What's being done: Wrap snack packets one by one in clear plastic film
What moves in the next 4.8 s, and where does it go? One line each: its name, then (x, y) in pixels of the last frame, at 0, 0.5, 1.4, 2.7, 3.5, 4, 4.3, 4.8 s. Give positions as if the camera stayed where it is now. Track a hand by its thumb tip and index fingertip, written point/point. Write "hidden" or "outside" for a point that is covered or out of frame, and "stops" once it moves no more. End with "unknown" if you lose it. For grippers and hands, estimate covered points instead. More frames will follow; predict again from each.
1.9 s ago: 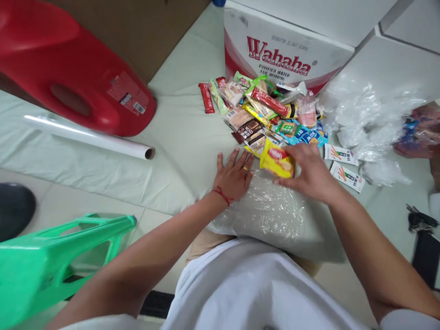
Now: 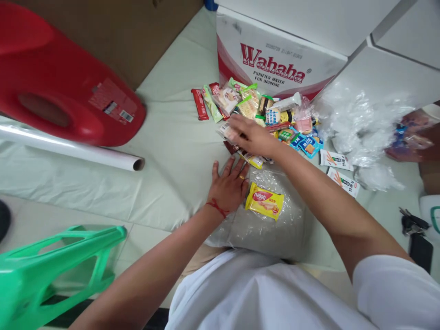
yellow Nabati wafer packet: (254, 159) (254, 159) (254, 159) (254, 159) (261, 154) (265, 151) (267, 203) (264, 203)
long white snack packet: (287, 102) (280, 98) (269, 93) stops
long red snack packet: (278, 127) (278, 127) hidden (261, 131) (268, 135) stops
yellow-orange snack bar: (281, 131) (310, 138) stops

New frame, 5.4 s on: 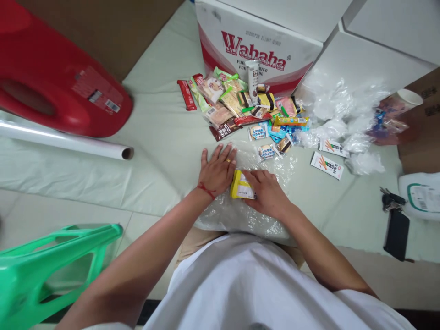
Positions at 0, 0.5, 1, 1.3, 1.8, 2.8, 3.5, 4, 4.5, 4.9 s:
left hand: (233, 161)/(236, 150) (233, 162)/(237, 149) (219, 159)/(217, 148) (220, 157)/(217, 157) (219, 156)/(215, 154) (215, 158)/(212, 149) (225, 160)/(230, 152) (219, 181)/(230, 177) (216, 167)/(217, 157) (224, 178)/(230, 178)
right hand: (243, 198)/(241, 171) (242, 195)/(241, 168) (248, 196)/(247, 167) (249, 196)/(247, 170) (248, 195)/(247, 169) (236, 191)/(244, 165) (275, 168)/(275, 154) (280, 225)/(279, 203) (287, 223)/(276, 217) (247, 195)/(248, 170)

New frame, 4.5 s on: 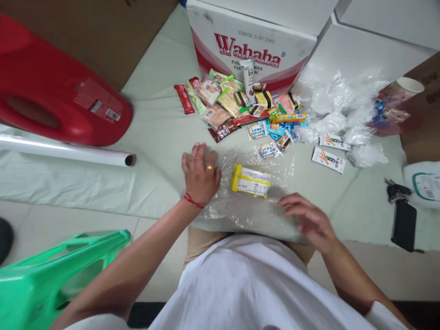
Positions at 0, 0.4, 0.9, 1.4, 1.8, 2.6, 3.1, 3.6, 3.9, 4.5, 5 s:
yellow Nabati wafer packet: (250, 184) (247, 182) (275, 183) (310, 209) (311, 192) (311, 172) (289, 248) (302, 251) (312, 253) (269, 214) (272, 143)
yellow Nabati wafer packet: (252, 181) (248, 180) (279, 183) (302, 211) (304, 195) (305, 173) (292, 243) (306, 247) (315, 248) (272, 209) (266, 144)
clear plastic film sheet: (250, 188) (248, 188) (246, 187) (248, 188) (252, 187) (259, 194) (268, 191) (273, 194) (270, 196) (271, 202) (265, 195)
left hand: (217, 168)/(217, 158) (225, 178)/(232, 178) (228, 171)/(233, 156) (228, 187)/(217, 168) (219, 187)/(213, 195) (224, 191)/(221, 195) (234, 196)/(241, 180) (243, 185)/(241, 165) (241, 187)/(238, 165) (242, 196)/(241, 173) (245, 198)/(245, 177)
right hand: (290, 220)/(279, 214) (249, 193)/(249, 169) (271, 197)/(278, 170) (310, 210)/(293, 198) (304, 198)/(297, 187) (302, 178)/(301, 165) (295, 258)/(272, 225) (309, 265)/(287, 232) (324, 273)/(294, 233) (282, 222)/(258, 203) (265, 150)/(264, 142)

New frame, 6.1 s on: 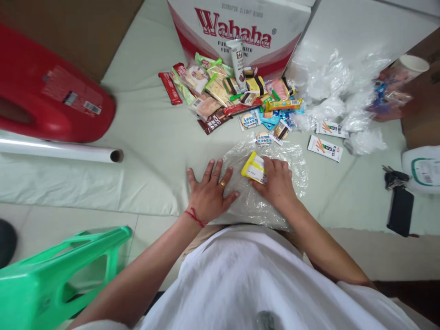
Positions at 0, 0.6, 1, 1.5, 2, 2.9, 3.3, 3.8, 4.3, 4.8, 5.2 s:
clear plastic film sheet: (263, 183) (263, 183) (263, 183) (263, 183) (262, 184) (265, 167) (263, 167) (268, 166) (266, 168) (261, 170) (259, 171)
left hand: (237, 191)/(233, 168) (237, 191)/(233, 168) (237, 191)/(234, 168) (228, 187)/(227, 169) (230, 227)/(238, 201) (229, 160)/(225, 164) (225, 165)/(227, 156) (262, 181)/(270, 172) (264, 182)/(270, 173) (252, 166)/(250, 167) (249, 153)/(241, 153)
right hand: (251, 178)/(261, 157) (253, 184)/(255, 158) (251, 184)/(257, 157) (281, 237)/(276, 213) (292, 219)/(287, 216) (300, 168)/(301, 174) (296, 172)/(298, 180) (284, 145)/(283, 137) (274, 143)/(272, 144) (268, 169)/(268, 172) (265, 170)/(266, 173)

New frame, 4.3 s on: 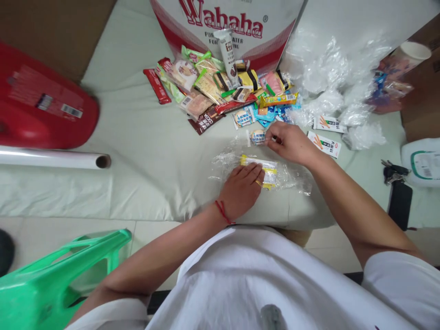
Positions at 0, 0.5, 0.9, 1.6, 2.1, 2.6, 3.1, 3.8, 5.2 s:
clear plastic film sheet: (261, 169) (256, 171) (254, 172) (248, 170) (249, 172) (253, 176) (254, 178) (256, 177) (248, 176)
left hand: (260, 183)/(266, 173) (247, 167)/(245, 168) (244, 153)/(235, 153) (219, 140)/(221, 142) (215, 168)/(218, 170) (200, 165)/(204, 165) (252, 189)/(268, 180) (251, 190)/(268, 184) (218, 166)/(217, 157)
right hand: (269, 141)/(267, 143) (263, 170)/(264, 173) (260, 171)/(261, 174) (261, 173)/(260, 174) (264, 177)/(258, 177) (265, 182)/(254, 180) (264, 184)/(254, 183) (298, 163)/(296, 163) (232, 195)/(228, 176)

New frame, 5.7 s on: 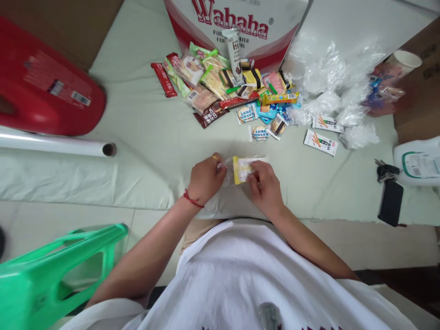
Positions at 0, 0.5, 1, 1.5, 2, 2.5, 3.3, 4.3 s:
yellow Nabati wafer packet: (250, 172) (253, 169) (256, 166) (255, 165) (258, 165) (255, 162) (255, 174) (377, 151)
yellow Nabati wafer packet: (251, 169) (254, 165) (256, 162) (255, 163) (259, 161) (256, 158) (256, 169) (377, 146)
clear plastic film sheet: (247, 170) (253, 167) (256, 164) (255, 164) (258, 163) (256, 160) (256, 171) (379, 147)
left hand: (225, 168)/(222, 168) (246, 164)/(249, 160) (266, 181)/(264, 164) (263, 208)/(274, 199) (261, 189)/(265, 170) (271, 187)/(270, 164) (252, 161)/(242, 154) (233, 173)/(223, 165)
right hand: (252, 176)/(247, 164) (247, 183)/(238, 177) (271, 173)/(266, 160) (265, 170)/(250, 158) (289, 161)/(280, 146) (275, 157)/(267, 159) (258, 174)/(253, 165) (370, 155)/(379, 154)

